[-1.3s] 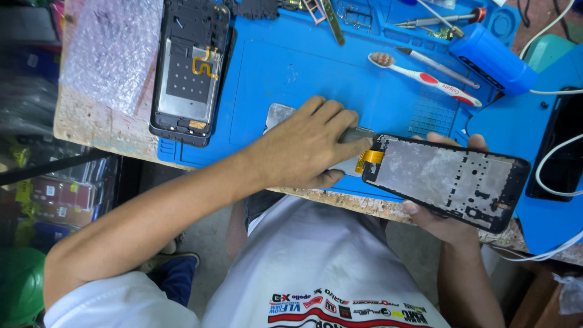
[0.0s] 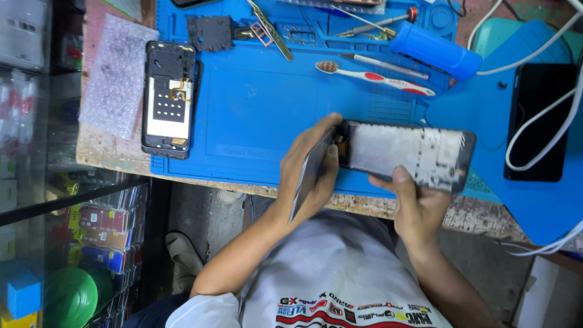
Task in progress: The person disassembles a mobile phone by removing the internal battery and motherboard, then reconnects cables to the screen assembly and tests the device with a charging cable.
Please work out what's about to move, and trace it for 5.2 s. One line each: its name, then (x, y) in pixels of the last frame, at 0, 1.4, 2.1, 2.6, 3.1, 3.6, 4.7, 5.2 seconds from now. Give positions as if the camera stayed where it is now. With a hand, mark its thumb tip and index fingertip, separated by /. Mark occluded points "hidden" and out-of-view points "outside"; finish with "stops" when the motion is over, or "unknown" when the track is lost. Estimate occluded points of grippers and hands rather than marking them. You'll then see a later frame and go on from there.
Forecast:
opened phone chassis with battery: (405, 157) (382, 178) (374, 176) (389, 170) (386, 168) (382, 172) (318, 172) (337, 167)
cracked phone screen panel: (311, 173) (334, 184) (372, 176) (389, 169) (386, 167) (382, 171) hidden hidden
left hand: (329, 150)/(330, 119) (342, 169)/(327, 113) (357, 207)/(323, 104) (318, 151)/(317, 121) unknown
right hand: (400, 167)/(396, 159) (360, 199)/(369, 172) (361, 210)/(372, 169) (398, 186)/(410, 145) (391, 183)/(402, 144) (391, 185)/(398, 147) (361, 188)/(374, 145) (357, 175)/(355, 149)

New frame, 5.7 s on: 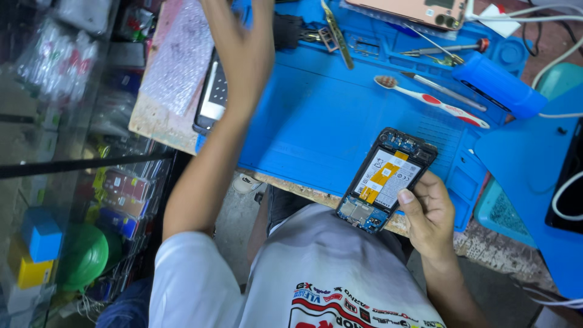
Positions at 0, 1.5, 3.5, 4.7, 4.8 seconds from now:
opened phone chassis with battery: (386, 180) (382, 180) (358, 164) stops
curved metal tweezers: (338, 36) (338, 36) (338, 36) (315, 108) (318, 108)
right hand: (405, 192)/(407, 168) (436, 169)/(416, 165) (409, 186)/(421, 167) (418, 257)/(447, 223) (417, 259)/(447, 222)

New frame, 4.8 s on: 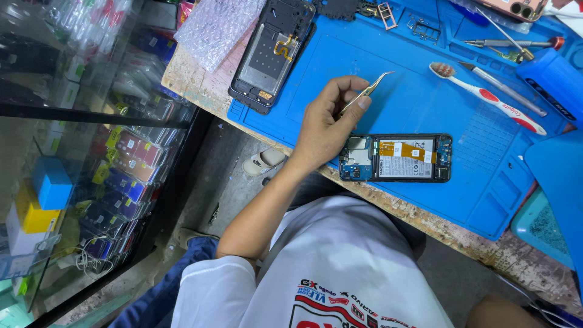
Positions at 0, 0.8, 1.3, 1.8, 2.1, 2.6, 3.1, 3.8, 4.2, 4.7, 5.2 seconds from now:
opened phone chassis with battery: (395, 158) (395, 158) (395, 158) (395, 158) (401, 160) (401, 153) (415, 151) stops
curved metal tweezers: (363, 94) (367, 104) (369, 104) (387, 129) (387, 145) (380, 128) (425, 144) (438, 154) (436, 150) (433, 146) (410, 138)
left hand: (366, 103)/(364, 85) (366, 112)/(366, 93) (367, 114)/(368, 98) (384, 154)/(390, 117) (376, 195)/(386, 131) (367, 173)/(377, 116) (402, 146)/(433, 130) (418, 157)/(446, 141) (409, 180)/(434, 173) (419, 151)/(435, 136) (397, 140)/(412, 127)
right hand: (460, 272)/(502, 238) (463, 236)/(523, 207) (427, 207)/(454, 188) (426, 201)/(443, 182) (427, 201)/(443, 183) (425, 202)/(440, 184) (464, 188)/(470, 172) (456, 173)/(463, 158) (467, 217)/(466, 218) (488, 174)/(491, 171) (461, 173)/(457, 157)

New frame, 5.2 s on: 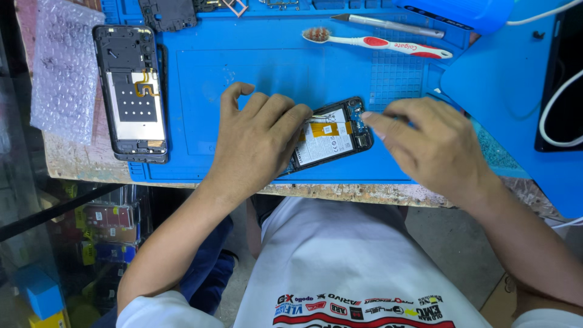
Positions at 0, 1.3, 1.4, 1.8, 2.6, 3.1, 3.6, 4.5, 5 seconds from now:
curved metal tweezers: (316, 118) (308, 119) (311, 119) (331, 126) (331, 126) (330, 119) stops
left hand: (302, 130)/(307, 111) (295, 131)/(296, 114) (296, 130)/(298, 111) (319, 138)/(324, 119) (322, 136)/(321, 118) (320, 131)/(320, 115) (322, 134)/(322, 116) (319, 130)/(321, 115) (324, 130)/(323, 115)
right hand: (383, 133)/(371, 119) (368, 134)/(363, 116) (368, 133)/(362, 115) (394, 125)/(393, 115) (392, 123)/(404, 130) (380, 112)/(384, 108) (378, 104)/(382, 101) (354, 111)/(364, 109) (352, 111)/(364, 110)

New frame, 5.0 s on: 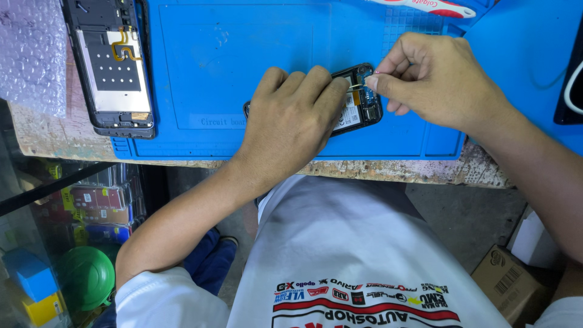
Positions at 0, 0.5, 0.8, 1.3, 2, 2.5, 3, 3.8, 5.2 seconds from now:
opened phone chassis with battery: (344, 108) (344, 108) (344, 108) (344, 108) (344, 108) (312, 121) (313, 119) (319, 110) (316, 109)
curved metal tweezers: (353, 87) (353, 89) (352, 87) (355, 87) (313, 99) (281, 133) (282, 143) (276, 141) (259, 118)
left hand: (342, 101)/(341, 83) (341, 103)/(341, 88) (340, 101)/(339, 88) (342, 101)/(340, 85) (299, 117)/(300, 97) (294, 163)/(274, 108) (294, 160)/(272, 108) (295, 156)/(275, 106) (271, 162)/(249, 98)
right hand: (371, 81)/(383, 80) (375, 80)/(384, 79) (373, 78)/(382, 78) (371, 79)/(382, 77) (375, 76)/(385, 75) (296, 87)/(301, 78) (291, 92)/(305, 85) (373, 68)/(370, 52) (377, 117)/(385, 86)

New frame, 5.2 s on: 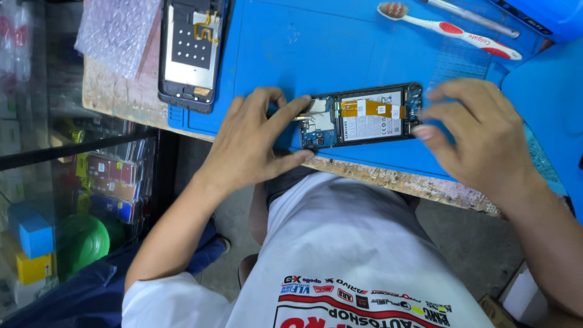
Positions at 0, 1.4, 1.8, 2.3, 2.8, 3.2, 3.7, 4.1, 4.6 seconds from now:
opened phone chassis with battery: (360, 117) (352, 106) (360, 109) (367, 102) stops
curved metal tweezers: (302, 118) outside stops
left hand: (307, 158)/(304, 96) (329, 89)/(339, 78) (336, 102)/(351, 76) (335, 137)/(348, 113) (343, 138)/(363, 112) (352, 141)/(370, 110) (355, 143)/(371, 113) (353, 141)/(368, 114) (354, 139)/(365, 113)
right hand: (413, 135)/(426, 108) (424, 156)/(419, 143) (412, 146)/(417, 128) (401, 148)/(407, 130) (395, 151)/(399, 131) (376, 158)/(384, 122) (378, 145)/(389, 118) (378, 145)/(386, 115) (383, 145)/(387, 120)

